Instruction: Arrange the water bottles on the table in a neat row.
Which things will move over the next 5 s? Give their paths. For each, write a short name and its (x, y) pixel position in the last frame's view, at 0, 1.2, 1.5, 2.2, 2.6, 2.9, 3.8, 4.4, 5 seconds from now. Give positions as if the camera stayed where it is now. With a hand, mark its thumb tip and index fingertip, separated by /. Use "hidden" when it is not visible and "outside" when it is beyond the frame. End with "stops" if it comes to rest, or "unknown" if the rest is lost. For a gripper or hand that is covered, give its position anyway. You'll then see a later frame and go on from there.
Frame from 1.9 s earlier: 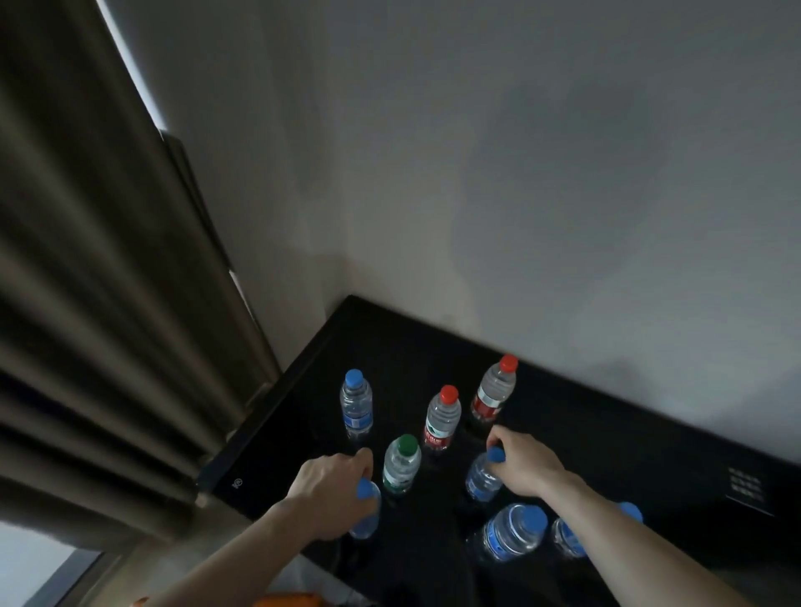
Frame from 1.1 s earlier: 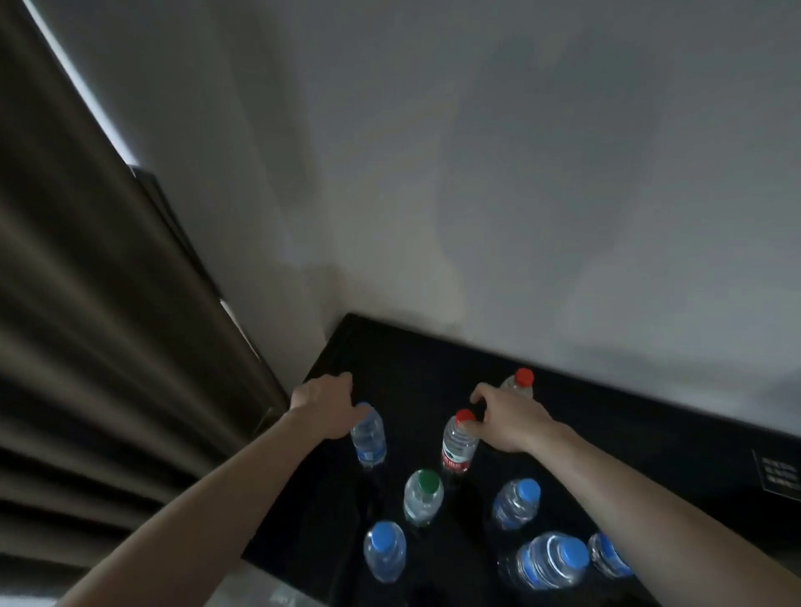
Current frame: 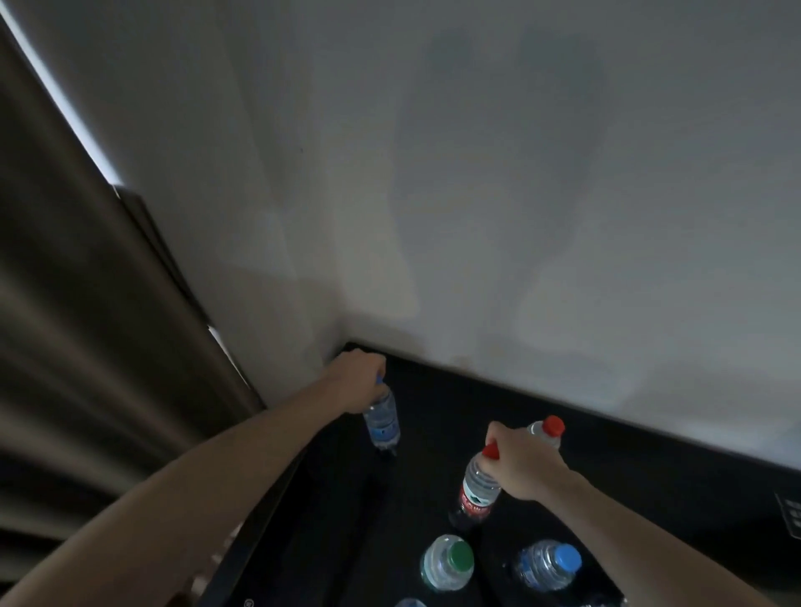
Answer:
blue-capped water bottle: (382, 417) (387, 354) (393, 349) (395, 339) (395, 337) (391, 331) stops
red-capped water bottle: (481, 484) (427, 359) (416, 354) (414, 341) (415, 340) stops
green-capped water bottle: (447, 563) (447, 563) (447, 563) (447, 563) (447, 563) (447, 563) (447, 563) (456, 556) (468, 410)
red-capped water bottle: (544, 434) (544, 434) (544, 434) (544, 434) (544, 434) (544, 434) (544, 434) (533, 451) (529, 442)
left hand: (385, 385)/(378, 380) (383, 326)/(396, 317) (387, 324)/(401, 311) (384, 312)/(399, 297) (383, 319)/(398, 296) (390, 325)/(401, 306) (482, 574)/(457, 549) (491, 542)/(473, 523) (489, 383)/(480, 375)
right hand: (480, 459)/(490, 455) (425, 327)/(428, 324) (415, 322)/(420, 320) (409, 310)/(417, 306) (412, 314)/(419, 308) (443, 325)/(440, 307) (608, 515)/(599, 482) (555, 448)/(551, 410) (544, 417)/(558, 415)

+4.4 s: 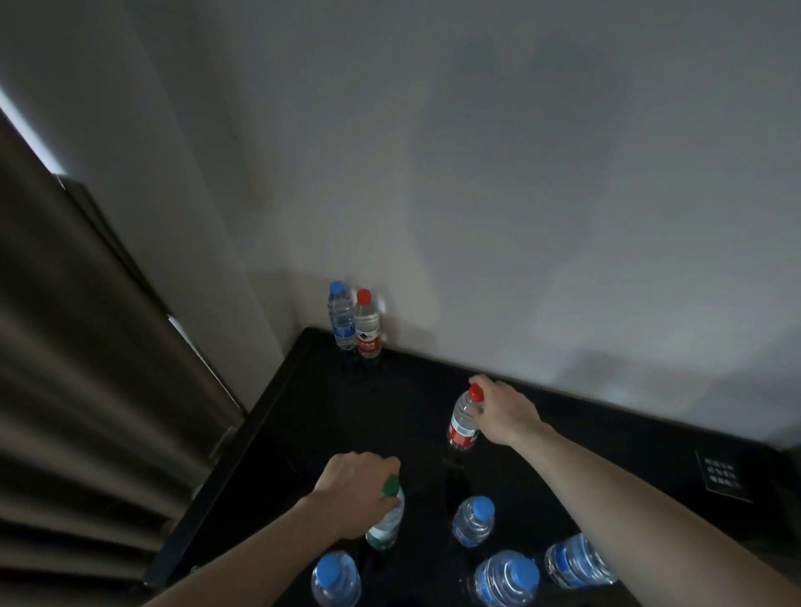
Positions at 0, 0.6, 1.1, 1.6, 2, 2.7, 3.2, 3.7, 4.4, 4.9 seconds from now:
green-capped water bottle: (386, 516) (404, 381) (401, 339) (390, 337) (394, 342) (393, 342) (387, 324) stops
red-capped water bottle: (466, 419) (462, 412) (456, 373) (436, 349) (421, 339) (414, 331) (422, 333) stops
blue-capped water bottle: (335, 581) (335, 581) (335, 581) (335, 581) (335, 581) (335, 581) (335, 581) (335, 581) (345, 571) (386, 513)
blue-capped water bottle: (504, 581) (504, 581) (504, 581) (504, 581) (504, 581) (504, 581) (504, 581) (504, 581) (507, 586) (543, 582)
left hand: (402, 493)/(389, 478) (411, 352)/(405, 346) (397, 314)/(403, 306) (381, 307)/(391, 300) (383, 311)/(394, 302) (375, 321)/(394, 290) (369, 453)/(378, 429) (361, 587)/(357, 547) (367, 540)/(346, 540) (396, 488)/(376, 493)
right hand: (473, 411)/(472, 377) (466, 383)/(478, 381) (457, 340)/(470, 341) (435, 316)/(449, 318) (419, 309)/(432, 311) (414, 308)/(429, 300) (477, 460)/(473, 442) (572, 585)/(559, 555) (507, 579)/(520, 557) (552, 567)/(556, 550)

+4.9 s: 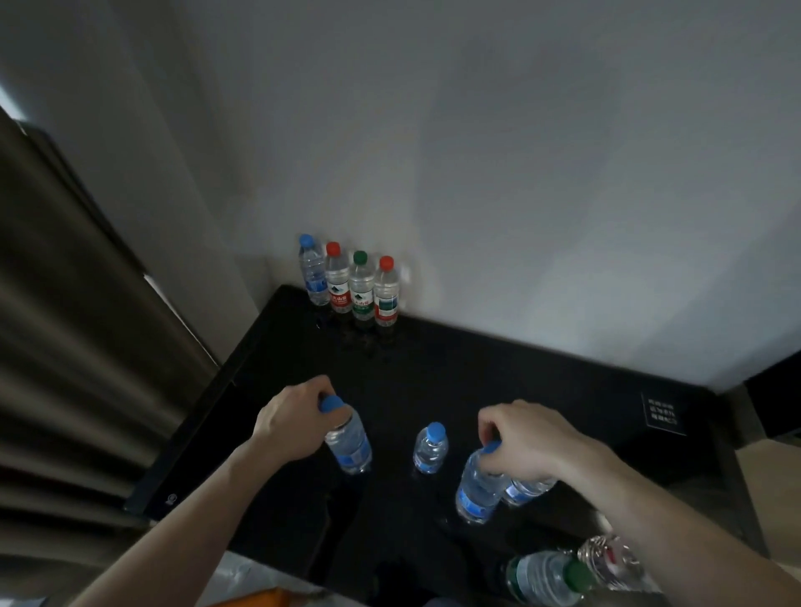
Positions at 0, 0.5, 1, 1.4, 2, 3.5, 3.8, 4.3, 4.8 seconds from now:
blue-capped water bottle: (347, 438) (390, 337) (409, 317) (418, 308) (409, 303) stops
blue-capped water bottle: (481, 486) (487, 351) (479, 334) (471, 327) (449, 312) (433, 304) stops
left hand: (349, 406)/(330, 409) (399, 307)/(396, 307) (418, 285)/(420, 280) (401, 283)/(425, 270) (404, 265)/(416, 262) (404, 265)/(411, 247) (387, 283)/(388, 259) (422, 385)/(428, 354) (592, 523)/(591, 482)
right hand: (480, 462)/(485, 448) (505, 319)/(510, 311) (489, 300)/(488, 291) (479, 294)/(478, 287) (455, 275)/(460, 270) (441, 279)/(442, 259) (439, 296)/(442, 274) (528, 409)/(523, 380) (759, 571)/(740, 530)

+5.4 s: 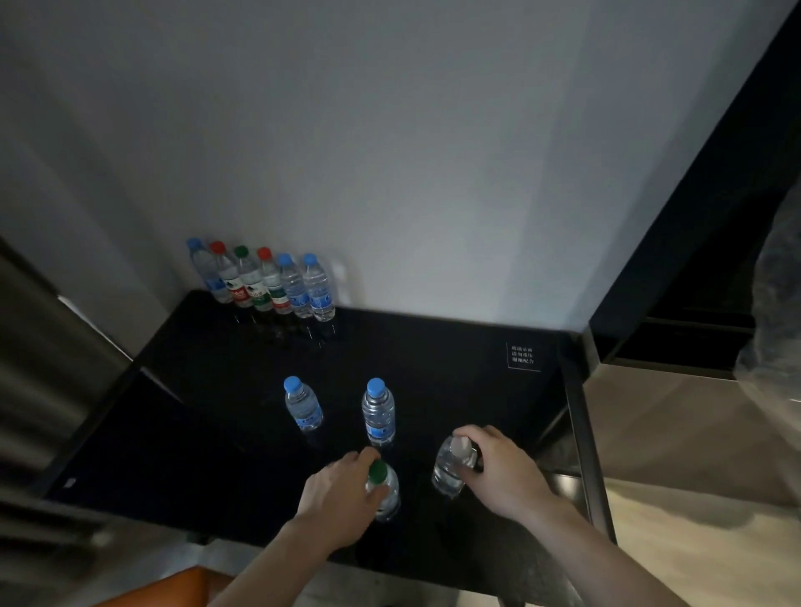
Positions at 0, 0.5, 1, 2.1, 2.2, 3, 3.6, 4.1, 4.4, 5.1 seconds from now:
green-capped water bottle: (383, 491) (391, 496) (446, 435) (376, 307) (369, 301) (342, 287) stops
white-capped water bottle: (453, 466) (457, 464) (500, 420) (459, 345) (446, 337) (394, 305) (370, 297) (362, 292) stops
left hand: (392, 477)/(385, 452) (406, 475)/(391, 464) (452, 398)/(427, 401) (389, 274)/(373, 272) (379, 271)/(363, 268) (342, 262)/(337, 258) (334, 259)/(332, 253) (336, 259)/(332, 252) (330, 257)/(331, 252) (285, 301)/(286, 289)
right hand: (452, 463)/(450, 433) (462, 456)/(466, 446) (509, 388)/(512, 383) (454, 299)/(459, 296) (442, 290)/(446, 287) (390, 268)/(384, 261) (364, 266)/(359, 259) (357, 260)/(350, 256) (357, 261)/(355, 249) (364, 310)/(352, 299)

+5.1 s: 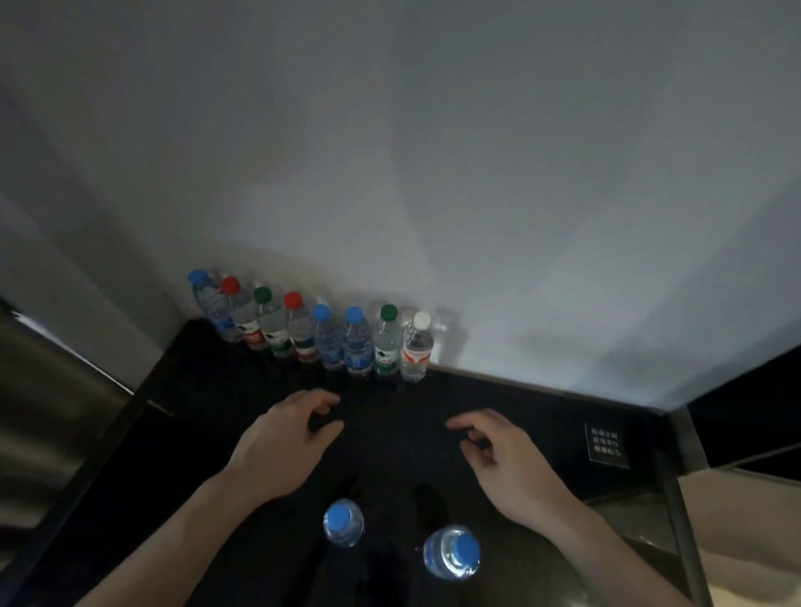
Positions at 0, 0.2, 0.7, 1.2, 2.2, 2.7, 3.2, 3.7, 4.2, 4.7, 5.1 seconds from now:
small blue-capped water bottle: (343, 522) (343, 522) (348, 522) (354, 530) (443, 556) outside outside outside outside (557, 448) (522, 389)
blue-capped water bottle: (451, 552) (451, 552) (461, 561) (486, 552) (569, 560) (572, 566) (585, 577) (581, 575) (536, 456) (483, 381) (460, 362)
left hand: (340, 417)/(340, 391) (338, 487)/(334, 459) (350, 551)/(344, 497) (362, 524)/(354, 502) (455, 541)/(444, 535) outside/(518, 602) outside/(537, 561) (608, 545)/(591, 519) (555, 428)/(542, 410) (493, 348)/(487, 338) (460, 334)/(460, 328)
right hand: (458, 442)/(442, 423) (460, 510)/(447, 483) outside/(479, 566) (530, 562)/(524, 541) (587, 559)/(580, 531) (587, 575)/(591, 523) outside outside (541, 599)/(543, 576) (550, 427)/(563, 421) (524, 372)/(532, 369)

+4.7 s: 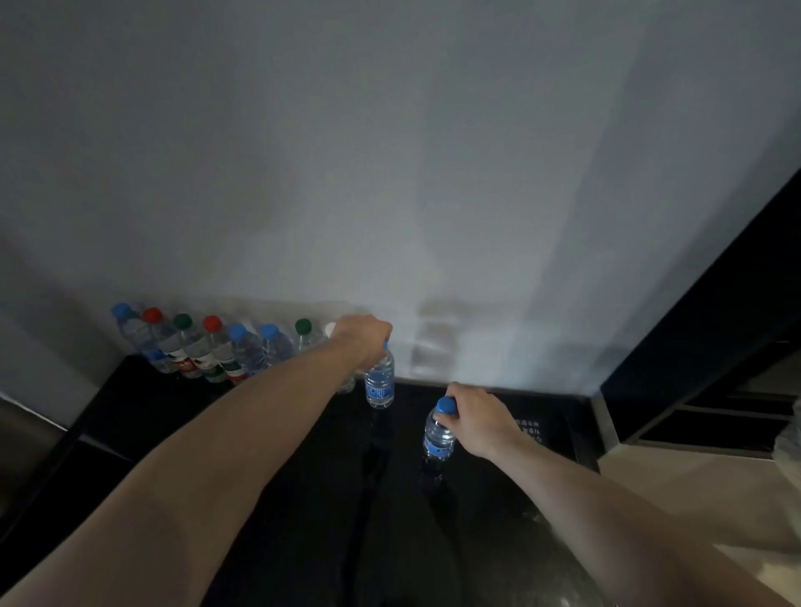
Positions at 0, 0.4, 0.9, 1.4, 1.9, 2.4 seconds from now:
small blue-capped water bottle: (439, 431) (421, 383) (401, 369) (392, 363) stops
blue-capped water bottle: (379, 378) (365, 365) (367, 357) (366, 358) (366, 353) (362, 351)
left hand: (383, 347)/(381, 339) (362, 339)/(363, 333) (368, 332)/(368, 327) (367, 336)/(364, 327) (351, 342)/(363, 316) (348, 340)/(359, 313)
right hand: (436, 413)/(448, 407) (424, 368)/(432, 364) (401, 354)/(412, 350) (389, 348)/(401, 346) (389, 351)/(397, 349) (388, 341)/(403, 328)

